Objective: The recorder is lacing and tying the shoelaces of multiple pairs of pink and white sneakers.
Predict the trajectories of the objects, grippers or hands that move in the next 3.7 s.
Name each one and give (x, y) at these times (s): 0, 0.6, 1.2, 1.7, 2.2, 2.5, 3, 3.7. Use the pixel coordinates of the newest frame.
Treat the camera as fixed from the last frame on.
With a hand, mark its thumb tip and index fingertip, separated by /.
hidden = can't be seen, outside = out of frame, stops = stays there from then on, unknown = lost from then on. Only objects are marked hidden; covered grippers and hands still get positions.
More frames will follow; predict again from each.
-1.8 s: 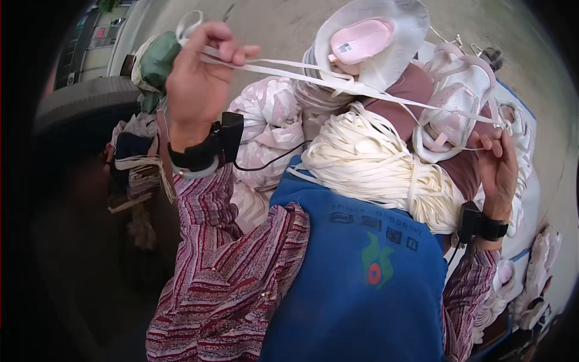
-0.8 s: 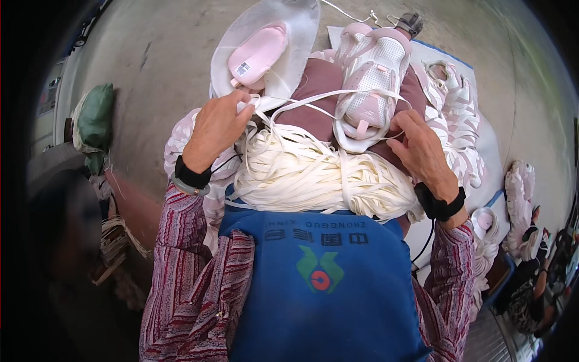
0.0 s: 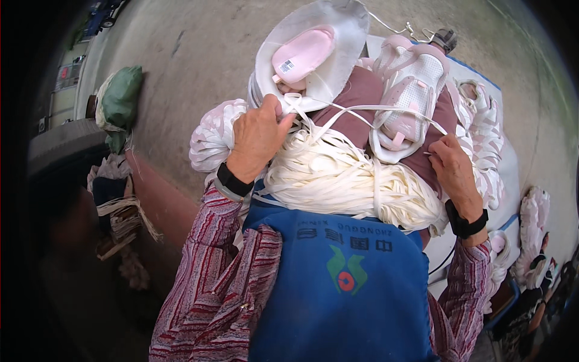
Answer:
white flat shoelace: (360, 108) (379, 107) (405, 117) (406, 123) (405, 121) (403, 122) (406, 120) (406, 130)
left hand: (289, 119)/(275, 113) (280, 84)/(288, 79) (401, 90)/(389, 85) (393, 99)/(385, 87) (413, 89)/(413, 79) (413, 91)/(413, 82) (408, 89)/(408, 76) (403, 94)/(402, 84)
right hand: (433, 156)/(434, 150) (438, 115)/(434, 114) (432, 96)/(432, 95) (433, 101)/(434, 99) (432, 99)/(434, 97) (431, 99)/(432, 96) (431, 98)/(433, 96) (429, 103)/(430, 100)

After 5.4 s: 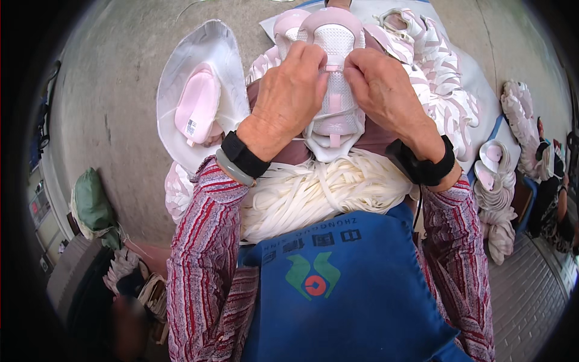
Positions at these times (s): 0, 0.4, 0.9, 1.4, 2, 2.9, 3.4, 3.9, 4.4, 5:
white flat shoelace: (335, 114) (330, 119) (333, 115) (335, 113) (326, 113) (327, 116) (327, 117) (326, 116) (323, 117) (314, 121)
left hand: (324, 75)/(319, 62) (317, 74)/(310, 65) (324, 74)/(315, 61) (326, 72)/(319, 62) (318, 74)/(308, 57) (320, 77)/(311, 64) (321, 77)/(313, 64) (317, 71)/(318, 64) (310, 69)/(306, 65) (313, 82)/(310, 81)
right hand: (349, 70)/(354, 72) (347, 73)/(352, 74) (349, 68)/(354, 69) (346, 68)/(351, 69) (343, 66)/(346, 63) (350, 70)/(350, 62) (345, 72)/(346, 68) (346, 76)/(347, 67) (365, 75)/(368, 61) (323, 84)/(321, 74)

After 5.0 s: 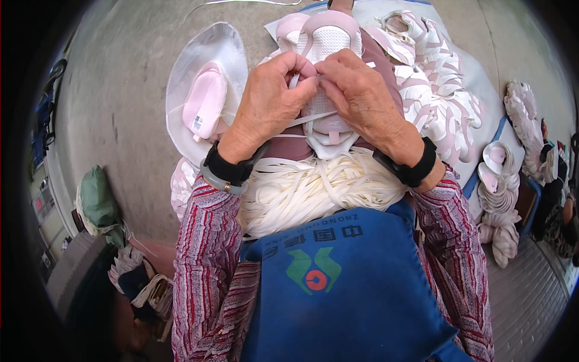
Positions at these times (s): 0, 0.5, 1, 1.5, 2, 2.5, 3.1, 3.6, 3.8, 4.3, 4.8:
white flat shoelace: (315, 117) (320, 118) (320, 107) (332, 104) (252, 87) (203, 107) (188, 114) (263, 135) (271, 126) (264, 127) (331, 117)
pink and white sneaker upper: (332, 81) (332, 81) (332, 81) (332, 81) (330, 86) (327, 86) (330, 88) (332, 113) stops
left hand: (313, 80)/(311, 80) (299, 87)/(304, 80) (306, 110)/(303, 98) (331, 135)/(328, 121) (52, 215)/(51, 189) unknown
right hand: (323, 82)/(321, 72) (330, 171)/(325, 172) (323, 116)/(315, 103) (336, 125)/(327, 114) (366, 117)/(365, 104) (346, 123)/(343, 100) (348, 117)/(348, 95) (334, 173)/(321, 135) (336, 153)/(328, 126) (405, 122)/(377, 127) (565, 155)/(569, 141)

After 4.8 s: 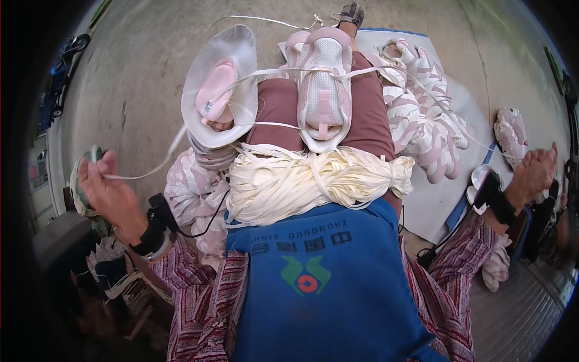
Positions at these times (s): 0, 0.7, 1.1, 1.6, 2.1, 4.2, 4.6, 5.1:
left hand: (94, 165)/(92, 154) (303, 83)/(304, 74) (302, 80)/(300, 77) (299, 82)/(295, 92) (286, 67)/(289, 61) (302, 71)/(303, 73) (309, 70)/(306, 75) (306, 79)/(302, 68)
right hand: (548, 152)/(551, 140) (344, 85)/(345, 79) (354, 79)/(354, 74) (346, 78)/(348, 75) (369, 80)/(366, 73) (348, 77)/(352, 81) (349, 77)/(354, 81) (341, 88)/(352, 73)

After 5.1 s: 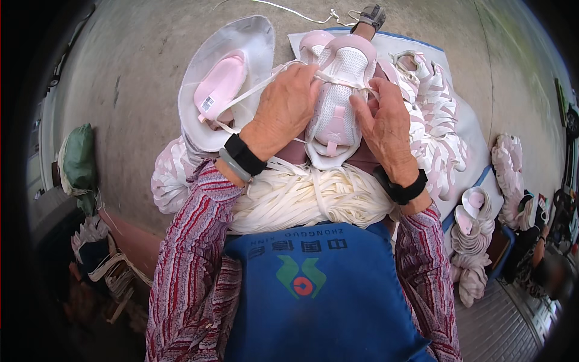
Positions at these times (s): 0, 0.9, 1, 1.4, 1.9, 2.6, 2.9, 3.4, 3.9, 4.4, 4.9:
white flat shoelace: (340, 82) (343, 85) (346, 86) (352, 92) (347, 89) (343, 87) (328, 85) (323, 87) (331, 93) (332, 165) (374, 160)
left hand: (318, 87)/(316, 72) (325, 98)/(324, 77) (334, 99)/(330, 82) (346, 99)/(342, 88) (335, 97)/(333, 86) (318, 103)/(318, 74) (315, 97)/(317, 72) (307, 95)/(317, 80) (312, 94)/(309, 81) (355, 126)/(356, 142) (379, 274)/(383, 265)
right hand: (355, 102)/(370, 88) (362, 107)/(363, 90) (361, 108)/(364, 94) (360, 111)/(360, 98) (359, 112)/(362, 92) (311, 161)/(313, 153) (333, 98)/(334, 93) (321, 97)/(333, 95) (341, 124)/(351, 131) (368, 191)/(366, 205) (394, 176)/(371, 182)

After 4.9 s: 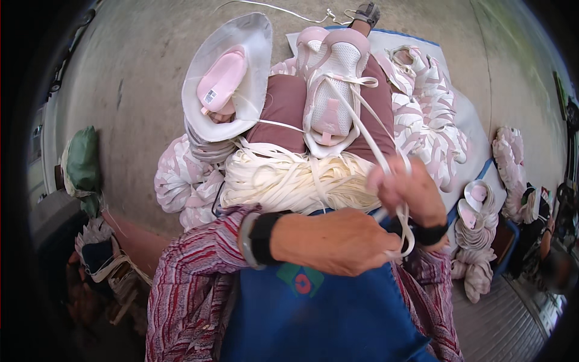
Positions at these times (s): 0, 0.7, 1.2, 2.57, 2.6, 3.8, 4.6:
white flat shoelace: (369, 140) (325, 127) (317, 123) (312, 117) (312, 117) (308, 111) (295, 109)
left hand: (380, 257)/(384, 248) (325, 143)/(322, 156) (315, 157)/(313, 170) (301, 128)/(306, 145) (301, 128)/(305, 145) (293, 120)/(299, 140) (264, 127)/(269, 156)
right hand: (390, 154)/(367, 162) (345, 158)/(348, 154) (348, 110)/(351, 107) (354, 79)/(353, 73) (354, 79)/(354, 74) (354, 80)/(357, 77) (379, 108)/(379, 102)

